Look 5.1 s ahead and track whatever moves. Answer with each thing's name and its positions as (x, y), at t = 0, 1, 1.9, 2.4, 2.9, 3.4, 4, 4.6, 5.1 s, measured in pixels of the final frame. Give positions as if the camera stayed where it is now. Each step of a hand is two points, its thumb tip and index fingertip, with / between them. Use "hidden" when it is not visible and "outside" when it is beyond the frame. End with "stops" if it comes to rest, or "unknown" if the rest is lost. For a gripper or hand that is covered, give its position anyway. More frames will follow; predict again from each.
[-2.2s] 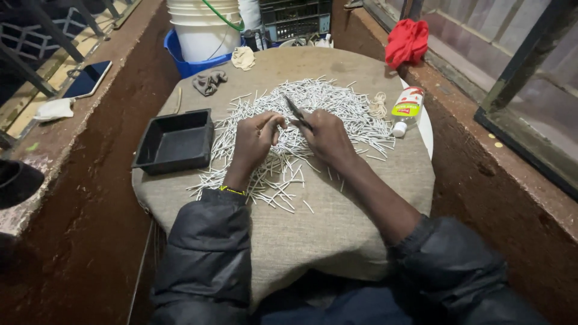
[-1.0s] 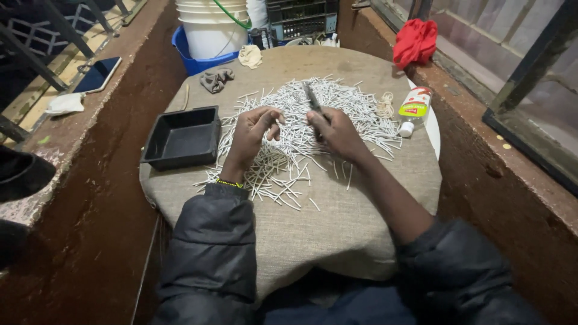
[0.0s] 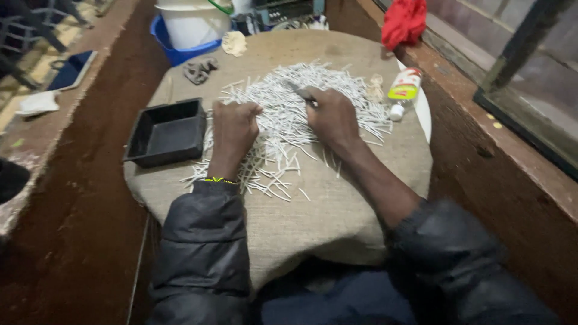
black needle-nose pliers: (303, 93) (332, 90) (313, 80) (302, 98) (302, 96) (299, 98) (301, 96) (286, 91) (289, 68)
left hand: (258, 106)/(262, 113) (247, 104)/(250, 108) (304, 101)/(290, 93) (241, 114)/(239, 111) (234, 91)/(230, 90) (252, 117)/(252, 103) (229, 94)/(228, 87) (269, 114)/(264, 99) (250, 102)/(258, 95)
right hand: (307, 104)/(304, 98) (325, 80)/(320, 86) (314, 90)/(305, 71) (303, 108)/(301, 97) (303, 104)/(299, 97) (300, 108)/(295, 100) (302, 106)/(298, 99) (289, 96)/(284, 100) (273, 74)/(282, 79)

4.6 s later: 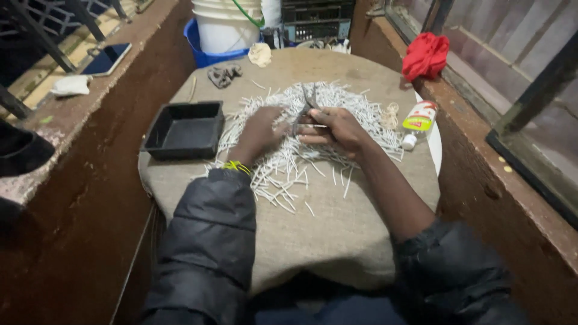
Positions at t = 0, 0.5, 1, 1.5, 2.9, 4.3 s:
black needle-nose pliers: (309, 106) (315, 85) (326, 85) (303, 103) (307, 103) (320, 97)
left hand: (288, 125)/(285, 110) (271, 111)/(280, 106) (262, 104)/(268, 102) (265, 96)/(270, 96) (284, 108)/(293, 118) (282, 102)/(288, 114)
right hand: (311, 111)/(305, 114) (299, 88)/(306, 93) (312, 93)/(321, 97) (308, 111)/(306, 113) (293, 115)/(302, 134) (319, 105)/(314, 110)

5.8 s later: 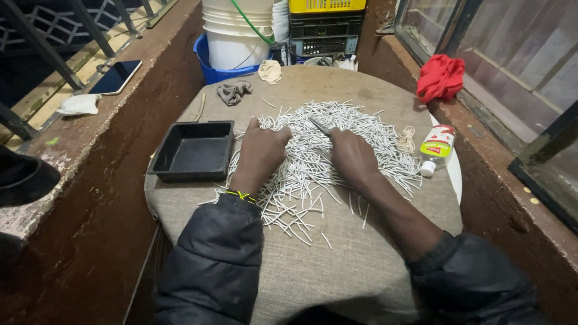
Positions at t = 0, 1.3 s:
black needle-nose pliers: (323, 129) (365, 111)
left hand: (282, 141)/(287, 141) (292, 127)/(297, 134)
right hand: (336, 142)/(334, 144) (354, 107)/(331, 108)

